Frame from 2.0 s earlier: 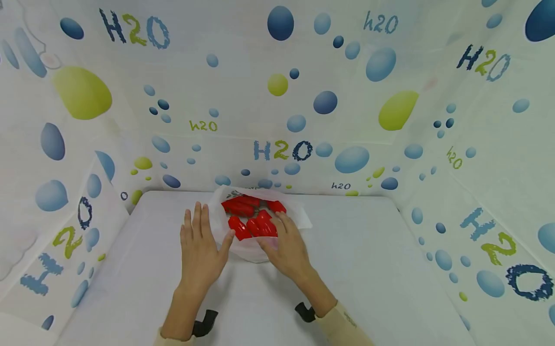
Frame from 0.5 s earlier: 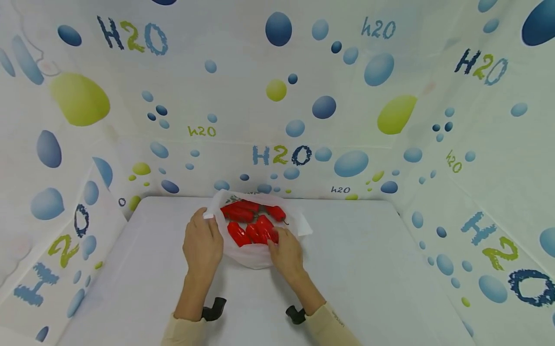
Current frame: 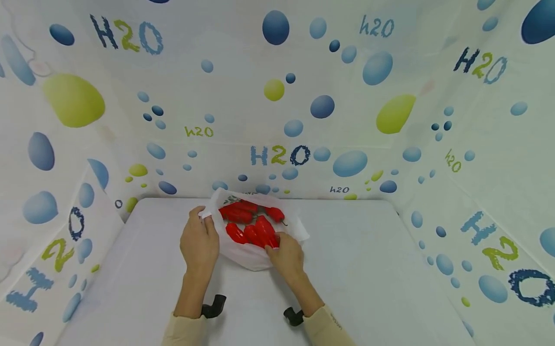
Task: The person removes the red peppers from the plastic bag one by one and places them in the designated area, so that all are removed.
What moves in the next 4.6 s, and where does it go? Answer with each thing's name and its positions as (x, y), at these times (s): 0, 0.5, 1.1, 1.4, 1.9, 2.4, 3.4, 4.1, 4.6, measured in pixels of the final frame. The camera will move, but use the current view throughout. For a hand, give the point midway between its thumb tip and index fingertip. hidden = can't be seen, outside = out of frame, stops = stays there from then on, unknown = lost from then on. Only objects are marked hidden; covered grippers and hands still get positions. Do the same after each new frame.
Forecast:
red pepper: (266, 232) (266, 232) (264, 230) (265, 228) (268, 222) (279, 215) (314, 211) (326, 213) (330, 214)
right hand: (264, 241) (264, 241) (264, 237) (263, 234) (267, 228) (278, 221) (310, 217) (323, 219) (327, 221)

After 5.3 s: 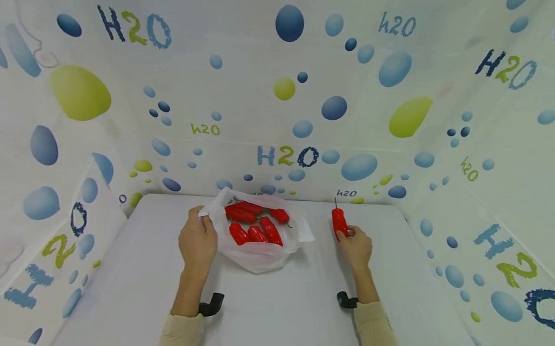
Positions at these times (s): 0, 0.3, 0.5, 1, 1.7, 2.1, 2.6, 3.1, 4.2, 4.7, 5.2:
left hand: (198, 212) (199, 212) (199, 212) (199, 212) (198, 212) (201, 212) (202, 211) (203, 211) (211, 212) stops
right hand: (337, 229) (338, 230) (339, 231) (339, 233) (343, 228) (340, 219) (313, 216) (291, 220) (268, 234) (269, 238) (270, 240)

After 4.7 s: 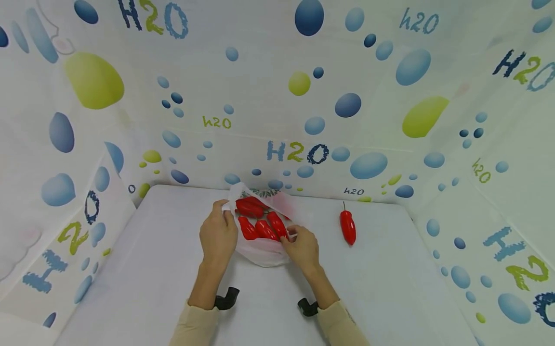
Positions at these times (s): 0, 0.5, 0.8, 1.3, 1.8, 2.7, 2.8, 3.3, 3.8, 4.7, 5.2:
red pepper: (277, 226) (277, 227) (278, 226) (278, 227) (279, 227) (282, 223) (282, 222) (285, 221) (287, 219) (299, 213) (306, 209)
right hand: (278, 233) (278, 236) (278, 237) (279, 238) (280, 238) (285, 233) (286, 232) (290, 231) (292, 232) (304, 225) (309, 222)

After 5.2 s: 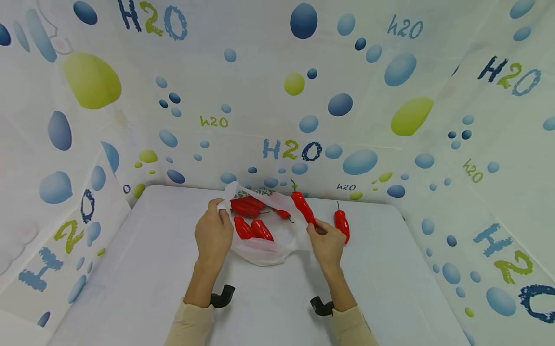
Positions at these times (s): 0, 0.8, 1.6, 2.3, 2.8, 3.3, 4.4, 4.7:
red pepper: (304, 208) (314, 212) (322, 216) (330, 220) (334, 223) stops
right hand: (306, 220) (315, 224) (323, 228) (329, 232) (333, 235) (335, 236) (347, 227) (343, 221)

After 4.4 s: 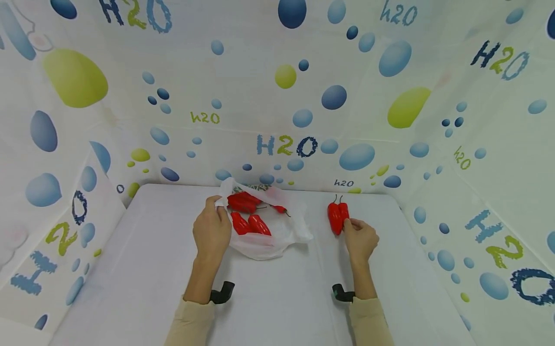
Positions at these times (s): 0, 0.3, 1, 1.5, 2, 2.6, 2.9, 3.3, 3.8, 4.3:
right hand: (343, 218) (339, 213) (311, 213) (288, 219) (273, 227) (268, 234) (265, 239) (262, 242) stops

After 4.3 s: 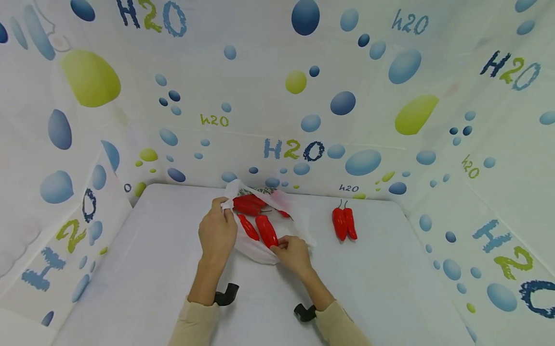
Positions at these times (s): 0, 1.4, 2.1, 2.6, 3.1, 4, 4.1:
red pepper: (266, 231) (276, 220) (286, 216) (294, 213) (306, 211) (317, 213) (319, 214)
right hand: (267, 246) (275, 236) (283, 231) (291, 229) (300, 226) (311, 228) (312, 228)

